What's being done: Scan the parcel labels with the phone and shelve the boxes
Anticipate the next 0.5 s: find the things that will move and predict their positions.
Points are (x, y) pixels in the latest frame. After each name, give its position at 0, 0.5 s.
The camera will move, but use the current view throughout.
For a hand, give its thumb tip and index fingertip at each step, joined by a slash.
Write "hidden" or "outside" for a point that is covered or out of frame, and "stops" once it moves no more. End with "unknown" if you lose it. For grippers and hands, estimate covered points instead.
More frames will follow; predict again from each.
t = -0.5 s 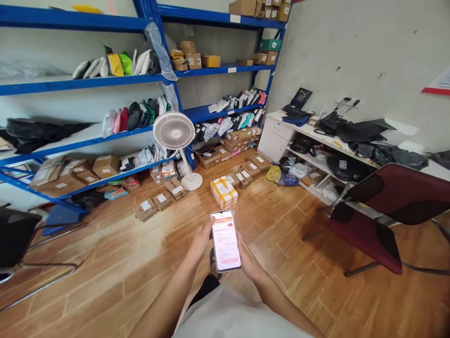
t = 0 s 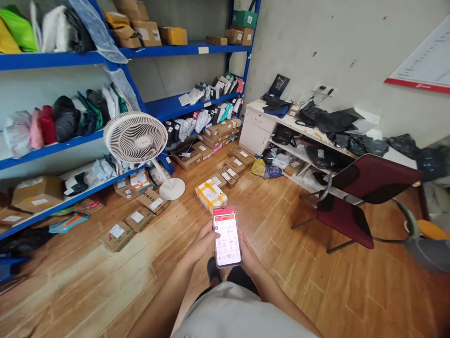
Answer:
smartphone with lit screen: (226, 237) (246, 199)
right hand: (238, 235)/(229, 226) (256, 195)/(247, 192)

